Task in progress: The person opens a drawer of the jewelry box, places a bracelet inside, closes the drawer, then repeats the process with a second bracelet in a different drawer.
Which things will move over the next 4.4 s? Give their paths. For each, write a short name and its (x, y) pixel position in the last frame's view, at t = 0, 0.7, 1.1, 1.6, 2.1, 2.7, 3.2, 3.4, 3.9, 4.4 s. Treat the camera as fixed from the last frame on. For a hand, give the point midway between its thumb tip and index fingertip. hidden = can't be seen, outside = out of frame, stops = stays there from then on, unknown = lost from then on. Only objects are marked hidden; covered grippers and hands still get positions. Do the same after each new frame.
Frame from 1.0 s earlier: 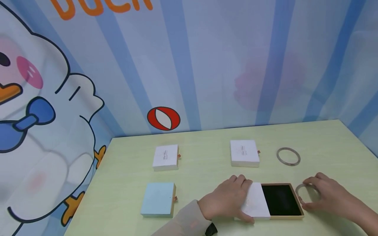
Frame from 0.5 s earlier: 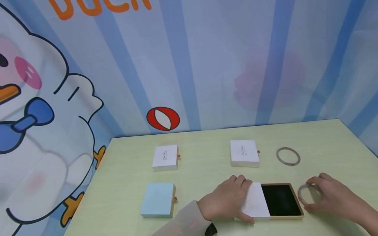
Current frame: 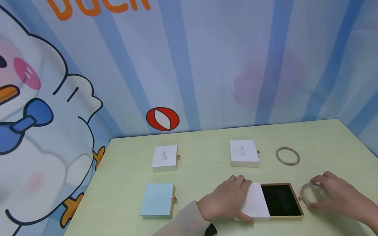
silver bangle bracelet: (314, 195) (318, 194) (316, 192) (313, 192) (311, 192) (304, 194) (298, 195) (296, 195) (291, 196) (289, 197)
right hand: (299, 188) (302, 187) (300, 186) (297, 186) (294, 187) (287, 188) (281, 190) (279, 190) (276, 192) (273, 192)

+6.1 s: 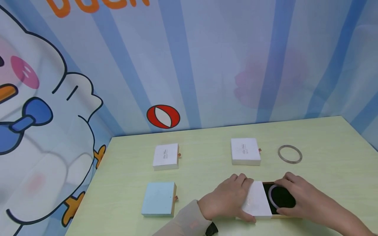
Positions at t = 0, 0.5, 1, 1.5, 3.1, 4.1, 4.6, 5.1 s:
right hand: (267, 193) (266, 193) (267, 192) (267, 190) (284, 176) (290, 186) stops

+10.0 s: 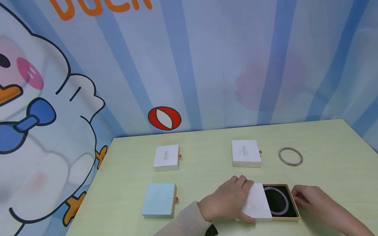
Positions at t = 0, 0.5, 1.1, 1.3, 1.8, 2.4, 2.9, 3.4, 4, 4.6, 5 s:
black-lined jewelry box drawer: (281, 202) (280, 201) (279, 201) (278, 201) (278, 202) (277, 201) (276, 201) (274, 201) (273, 201) stops
right hand: (284, 192) (284, 192) (281, 192) (280, 192) (279, 192) (277, 192) (275, 193) (274, 193) (271, 193) (269, 194) (267, 194)

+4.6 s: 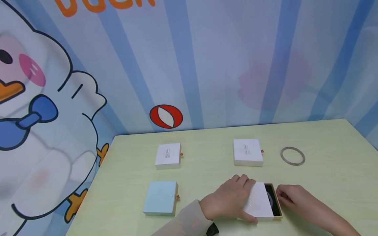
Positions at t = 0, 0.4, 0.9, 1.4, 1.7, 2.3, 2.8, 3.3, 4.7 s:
left hand: (250, 195) (250, 195) (250, 194) (250, 194) (250, 195) (250, 195) (250, 195) (250, 195) (252, 182)
right hand: (270, 193) (269, 193) (267, 194) (266, 194) (265, 194) (262, 194) stops

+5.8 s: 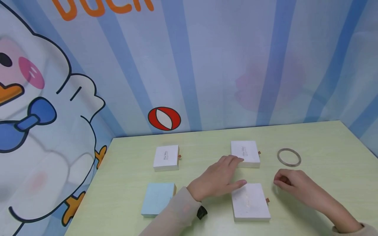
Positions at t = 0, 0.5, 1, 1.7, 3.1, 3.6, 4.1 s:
left hand: (240, 166) (235, 160) (236, 155) (238, 150) stops
right hand: (266, 178) (268, 168) (268, 160) (261, 152) (252, 151) stops

